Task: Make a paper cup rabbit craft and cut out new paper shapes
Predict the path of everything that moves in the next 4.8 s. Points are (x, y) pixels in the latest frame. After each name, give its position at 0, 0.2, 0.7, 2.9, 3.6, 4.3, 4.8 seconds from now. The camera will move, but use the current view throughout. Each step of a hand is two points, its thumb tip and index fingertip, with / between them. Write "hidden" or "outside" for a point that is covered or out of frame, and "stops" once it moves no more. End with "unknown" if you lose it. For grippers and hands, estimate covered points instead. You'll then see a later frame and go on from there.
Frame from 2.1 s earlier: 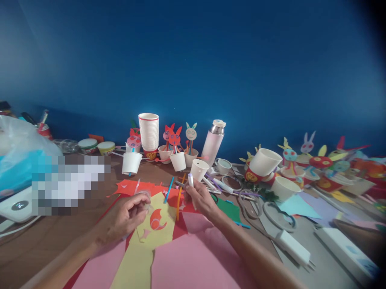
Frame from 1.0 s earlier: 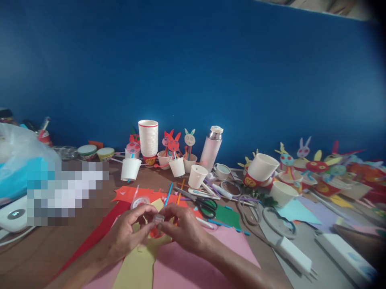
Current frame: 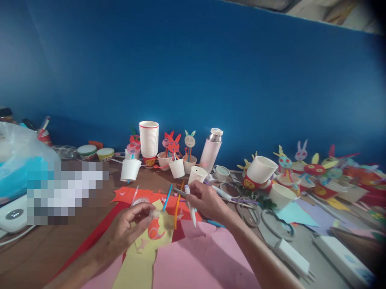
white marker pen: (191, 206) (182, 195) (174, 195) (179, 180) (166, 208) (163, 218) (163, 219)
purple marker cap: hidden hidden (125, 242) (128, 238) (143, 219) (142, 227) (146, 227)
small pink paper cutout with red dot: (155, 214) (154, 211) (150, 206) hidden hidden hidden hidden
left hand: (155, 216)/(157, 213) (152, 211)/(154, 206) (151, 208)/(153, 204) (129, 236)/(116, 241) (145, 223)/(137, 229) (144, 231)/(143, 236) (149, 229)/(149, 236)
right hand: (189, 196)/(188, 196) (190, 189)/(190, 185) (185, 191)/(185, 188) (188, 188)/(188, 186) (180, 204)/(177, 209) (177, 214)/(172, 216) (175, 216)/(171, 219)

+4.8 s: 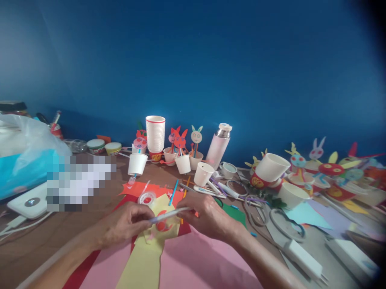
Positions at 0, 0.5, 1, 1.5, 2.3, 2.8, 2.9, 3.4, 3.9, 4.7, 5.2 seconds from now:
white marker pen: (171, 214) (161, 203) (148, 178) (147, 188) (148, 186) (148, 186) (148, 186) (148, 186) (148, 186) hidden hidden
purple marker cap: (153, 220) (144, 201) (129, 183) (131, 195) stops
red paper piece: (162, 224) (162, 224) (162, 224) (162, 224) (158, 217) (149, 196) (153, 199) (158, 195) (152, 178) (159, 148) (156, 136)
black-handled scissors: (214, 201) (214, 201) (214, 201) (214, 201) (214, 201) (214, 201) (214, 201) (214, 201) (200, 191) (198, 161) (177, 175)
left hand: (157, 222)/(156, 229) (148, 200)/(148, 207) (132, 185)/(132, 183) (133, 193)/(139, 188) (158, 219)/(157, 222) (154, 196)/(148, 205) (153, 196)/(148, 205) (161, 201)/(160, 206) (157, 186)/(154, 193) (165, 161)/(160, 162) (170, 156)/(162, 158)
right hand: (182, 211)/(178, 213) (173, 206)/(170, 210) (176, 212)/(174, 214) (166, 223)/(169, 222) (165, 226)/(167, 225) (176, 202)/(172, 200) (175, 199)/(169, 204) (166, 206)/(166, 212) (214, 203)/(205, 198) (202, 186)/(186, 179) (173, 190)/(169, 191)

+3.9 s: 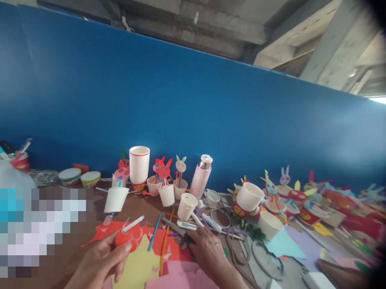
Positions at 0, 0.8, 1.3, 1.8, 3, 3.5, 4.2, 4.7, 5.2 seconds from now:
red paper piece: (128, 239) (137, 205) (133, 206) (135, 211) (137, 212) stops
black-handled scissors: (183, 234) (176, 224) (159, 232) stops
left hand: (135, 239)/(131, 245) (146, 207)/(141, 207) (149, 207)/(141, 208) (153, 208)/(147, 214) (156, 212)/(148, 218) (155, 212)/(148, 218) (155, 211)/(152, 216) (154, 214)/(149, 222) (152, 217)/(148, 225)
right hand: (198, 243)/(189, 237) (181, 239)/(167, 226) (153, 241)/(149, 237) (149, 222)/(139, 242) (149, 241)/(144, 243) (154, 256)/(147, 245) (152, 234)/(147, 240) (150, 270)/(151, 239) (150, 268)/(151, 240)

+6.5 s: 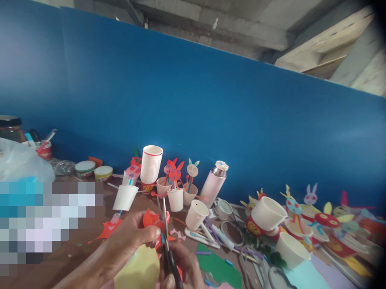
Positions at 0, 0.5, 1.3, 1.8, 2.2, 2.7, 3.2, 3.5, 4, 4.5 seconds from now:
left hand: (164, 229)/(155, 238) (162, 229)/(154, 234) (161, 229)/(156, 235) (159, 229)/(156, 234) (157, 229)/(153, 231) (157, 225)/(153, 229) (156, 226)/(152, 230) (158, 228)/(155, 232) stops
right hand: (165, 284)/(160, 252) (166, 283)/(160, 254) outside/(158, 255) (160, 286)/(157, 257) (160, 281)/(157, 259) (170, 267)/(160, 249) (158, 283)/(156, 252) outside/(157, 253) (157, 284)/(156, 255) (157, 285)/(157, 255)

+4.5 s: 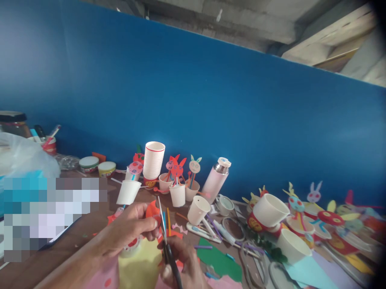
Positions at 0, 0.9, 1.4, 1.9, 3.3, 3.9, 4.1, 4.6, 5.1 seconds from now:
red paper piece: (154, 212) (159, 208) (159, 209) (159, 209) (159, 212) (161, 211) stops
left hand: (160, 224)/(160, 227) (166, 215)/(166, 217) (164, 218)/(163, 223) (163, 220)/(162, 223) (158, 227)/(156, 230) (163, 222)/(159, 224) (160, 225)/(160, 227) (159, 228)/(158, 229) (163, 221)/(161, 222)

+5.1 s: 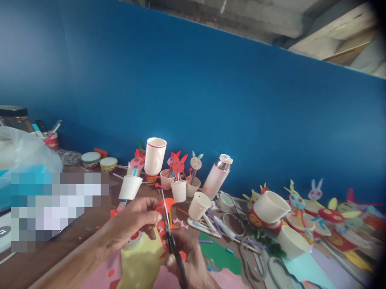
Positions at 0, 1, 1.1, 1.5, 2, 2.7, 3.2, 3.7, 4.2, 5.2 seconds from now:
red paper piece: (165, 208) (164, 211) (165, 211) (170, 206) (167, 211) (165, 215) (165, 215) (168, 212) (164, 217) (167, 215)
left hand: (165, 216)/(163, 216) (159, 220)/(157, 222) (160, 221)/(158, 222) (170, 211)/(167, 219) (165, 216)/(161, 221) (163, 220)/(159, 224) (163, 221)/(159, 224) (166, 212)/(163, 220) (160, 218)/(154, 224) (164, 215)/(160, 221)
right hand: (167, 263)/(161, 240) (163, 269)/(160, 244) (163, 269)/(160, 244) (172, 257)/(163, 239) (168, 262)/(159, 242) (163, 265)/(158, 246) (165, 267)/(158, 247) (167, 260)/(159, 244) (165, 269)/(160, 243) (168, 265)/(159, 246)

